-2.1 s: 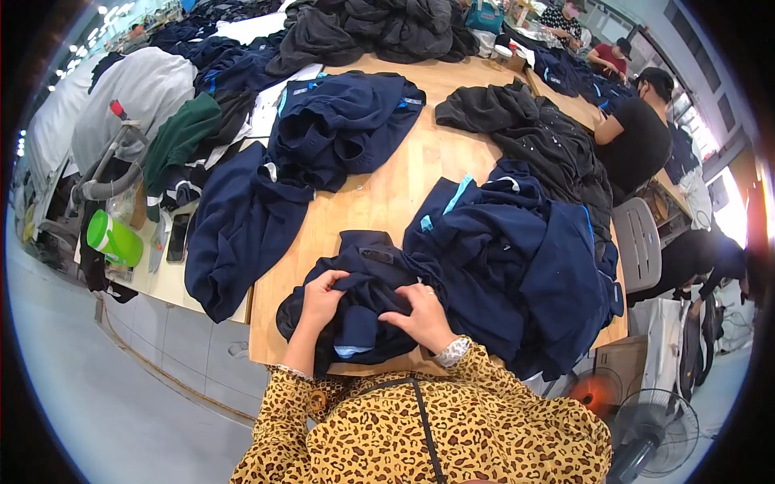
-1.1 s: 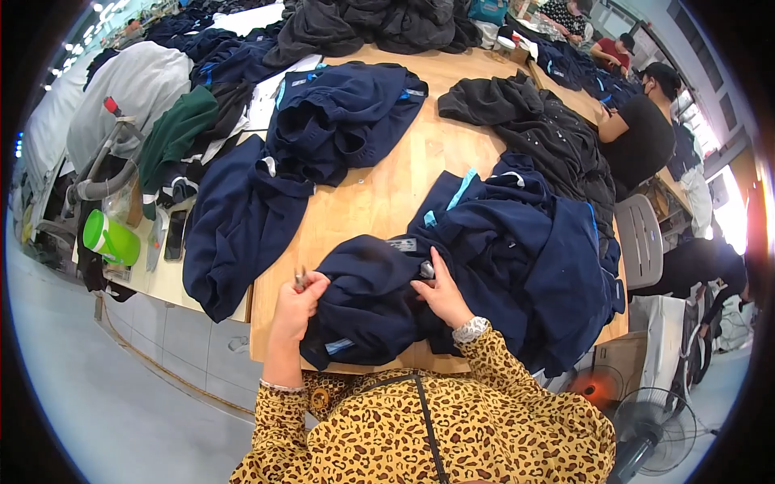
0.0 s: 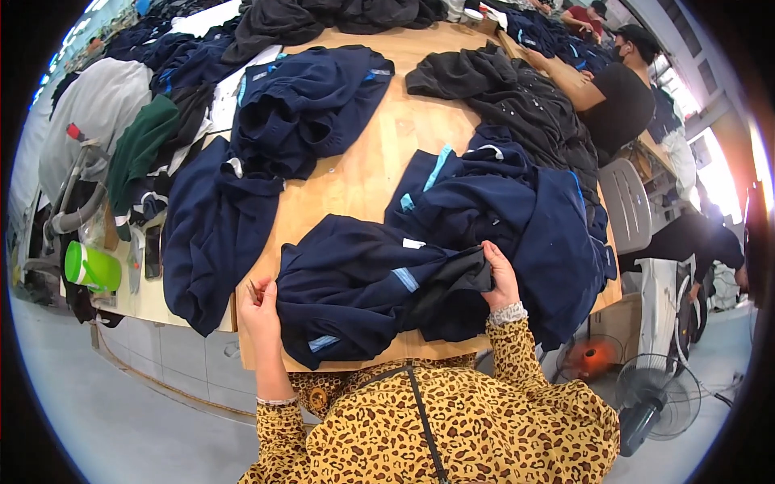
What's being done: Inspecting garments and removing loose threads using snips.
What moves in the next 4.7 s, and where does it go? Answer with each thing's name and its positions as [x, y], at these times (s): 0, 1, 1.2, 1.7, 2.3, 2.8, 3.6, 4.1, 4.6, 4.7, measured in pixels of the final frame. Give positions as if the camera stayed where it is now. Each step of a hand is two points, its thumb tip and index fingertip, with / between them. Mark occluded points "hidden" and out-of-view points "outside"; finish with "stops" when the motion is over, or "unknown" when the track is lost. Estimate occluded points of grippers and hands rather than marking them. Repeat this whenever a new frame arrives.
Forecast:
navy shorts with blue trim: [369, 288] [379, 284] [380, 285] [371, 283] [363, 284] [365, 287] [363, 288] [339, 292] [345, 287] [355, 283]
metal thread snips: [254, 293] [340, 244] [335, 242] [385, 288] [322, 289] [323, 293] [290, 250] [253, 316] [284, 308] hidden
left hand: [272, 280]/[271, 277] [359, 246]/[353, 252] [353, 242]/[348, 247] [388, 295]/[376, 271] [340, 299]/[347, 284] [342, 300]/[346, 284] [315, 250]/[318, 256] [265, 316]/[266, 313] [306, 310]/[301, 305] [322, 305]/[316, 291]
right hand: [488, 243]/[482, 242] [439, 291]/[443, 285] [452, 286]/[453, 281] [418, 294]/[432, 280] [409, 290]/[416, 279] [449, 266]/[434, 264] [440, 273]/[433, 267] [421, 280]/[416, 276] [391, 286]/[384, 280] [402, 285]/[400, 267]

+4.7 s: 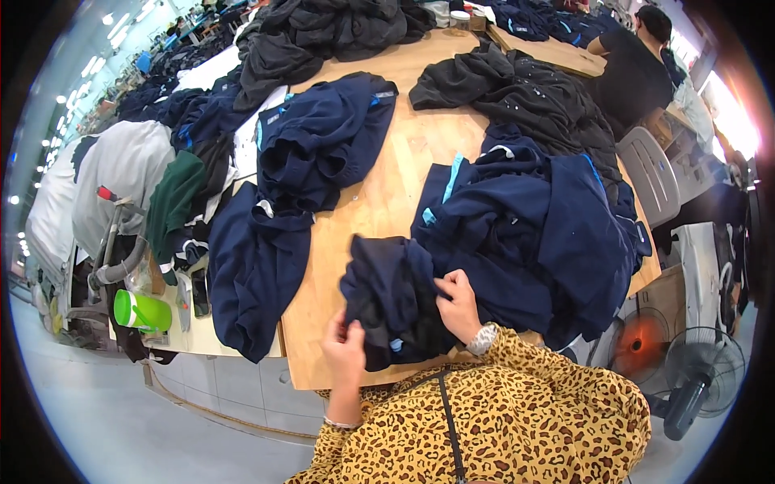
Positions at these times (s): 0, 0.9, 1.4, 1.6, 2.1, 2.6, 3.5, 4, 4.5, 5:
navy shorts with blue trim: [394, 300] [394, 292] [378, 307] [370, 286] [337, 290] [330, 170] [330, 131] stops
navy shorts with blue trim: [584, 227] [584, 227] [584, 227] [584, 227] [584, 227] [582, 233] [578, 242] [629, 172] [380, 145] [370, 292]
left hand: [360, 323]/[353, 312] [396, 323]/[395, 315] [316, 328]/[308, 321] [276, 315]/[269, 311] [240, 357]/[264, 283] [154, 119]/[146, 113] [326, 276]/[324, 273] [377, 288]/[374, 281] [287, 284]/[244, 269] [312, 332]/[302, 324]
right hand: [434, 296]/[431, 280] [423, 313]/[431, 291] [470, 289]/[459, 280] [505, 252]/[500, 250] [508, 249]/[502, 217] outside [566, 287]/[582, 271] [692, 95]/[701, 69] unknown

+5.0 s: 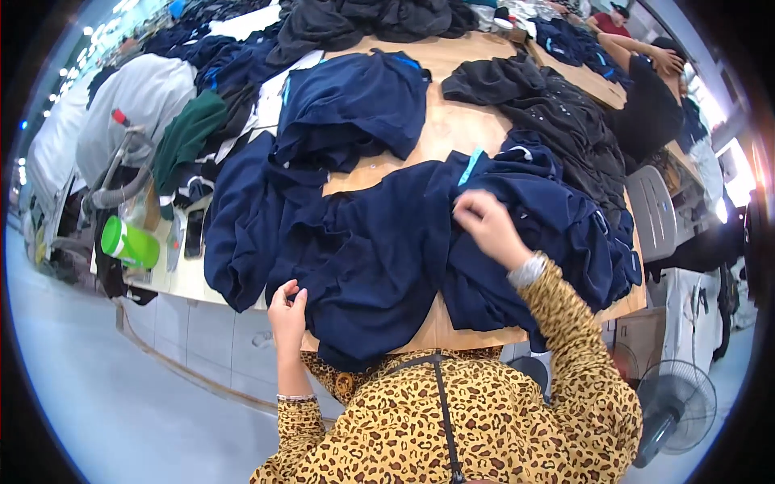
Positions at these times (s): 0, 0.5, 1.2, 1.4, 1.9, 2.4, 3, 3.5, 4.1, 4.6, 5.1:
navy shorts with blue trim: [369, 260] [357, 269] [335, 256] [357, 246] [367, 245] [373, 237] [376, 232] [370, 236] stops
metal thread snips: hidden hidden [214, 259] [246, 270] [341, 297] [434, 316] [425, 297] [416, 280] [436, 285] stops
left hand: [304, 289]/[295, 279] [330, 274]/[323, 267] [219, 237]/[223, 239] [233, 208]/[229, 206] [446, 329]/[434, 324] [445, 314]/[442, 309] [434, 277]/[435, 276] [435, 278]/[435, 280] [439, 297]/[435, 272] stops
right hand: [461, 213]/[463, 210] [390, 278]/[388, 273] [413, 297]/[410, 292] [428, 249]/[429, 242] [471, 272]/[469, 271] [450, 275]/[438, 278] [446, 274]/[436, 272] [444, 288]/[443, 261] [462, 269]/[457, 272] [455, 273]/[452, 277] [455, 273]/[452, 278]

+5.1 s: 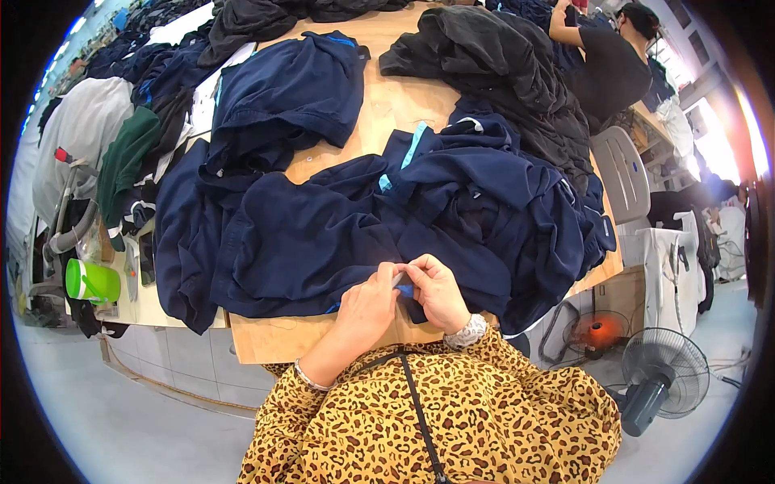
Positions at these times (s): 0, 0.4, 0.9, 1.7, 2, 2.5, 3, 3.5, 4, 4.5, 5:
metal thread snips: [396, 280] [383, 253] [335, 240] hidden hidden hidden [372, 288] [373, 290] [365, 270] [383, 304] [381, 305]
left hand: [397, 291]/[391, 271] [388, 266]/[399, 238] [360, 248]/[357, 224] [390, 269]/[385, 270] [385, 268]/[382, 269] [364, 246]/[357, 247] [376, 302]/[368, 277] [375, 307]/[368, 283] [384, 294]/[393, 275] [376, 296]/[386, 285] [381, 299]/[389, 285]
right hand: [410, 264]/[407, 269] [405, 287]/[407, 252] [410, 288]/[405, 255] [406, 276]/[395, 263] [409, 274]/[398, 263] [412, 272]/[398, 263] [406, 278]/[390, 273] [405, 282]/[389, 277] [406, 293]/[391, 272] [412, 259]/[403, 243] [409, 267]/[411, 235]

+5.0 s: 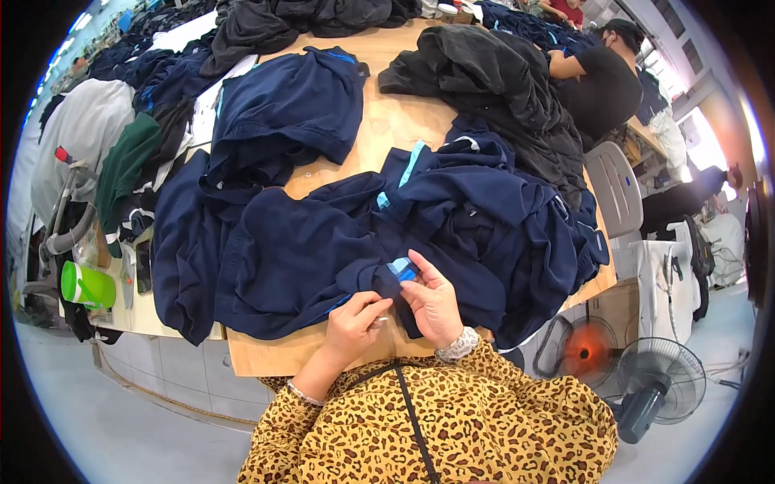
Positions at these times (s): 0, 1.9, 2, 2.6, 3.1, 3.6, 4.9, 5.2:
metal thread snips: [379, 319] [357, 279] [360, 280] [389, 290] [388, 291] [373, 285] [279, 319] [276, 334]
left hand: [379, 313]/[387, 300] [377, 278]/[379, 285] [380, 281]/[381, 283] [400, 306]/[384, 283] [398, 301]/[385, 284] [381, 297]/[373, 280] [289, 317]/[289, 311] [288, 326]/[286, 322]
right hand: [407, 282]/[409, 252] [409, 282]/[414, 251] [410, 281]/[414, 251] [410, 282]/[413, 251] [408, 284]/[412, 252] [406, 286]/[412, 252] [378, 326]/[369, 333] [373, 286]/[359, 295]

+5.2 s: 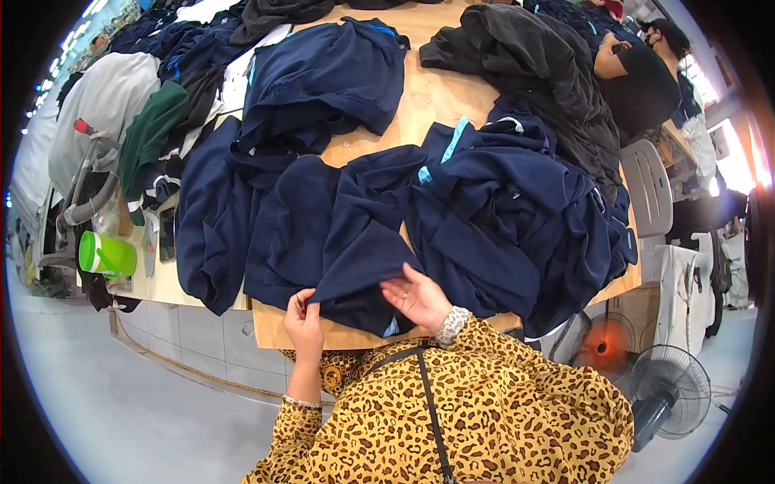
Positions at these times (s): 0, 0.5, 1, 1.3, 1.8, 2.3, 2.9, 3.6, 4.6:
navy shorts with blue trim: [334, 240] [354, 234] [345, 233] stops
metal thread snips: [303, 306] [361, 306] [374, 293] [382, 285] [394, 272] [387, 253] [392, 260] [397, 267] [422, 268]
left hand: [315, 299]/[314, 294] [381, 298]/[377, 290] [426, 258]/[424, 251] [424, 260]/[420, 249] [418, 276]/[415, 261] [408, 255]/[407, 260] [418, 258]/[415, 261] [423, 277]/[413, 265] [425, 278]/[417, 258]
right hand: [406, 262]/[391, 270] [451, 248]/[454, 236] [440, 268]/[443, 239] [446, 260]/[460, 232] [438, 257]/[430, 238] [437, 263]/[433, 241] [432, 264]/[453, 228] [435, 267]/[431, 253] [446, 254]/[439, 252]

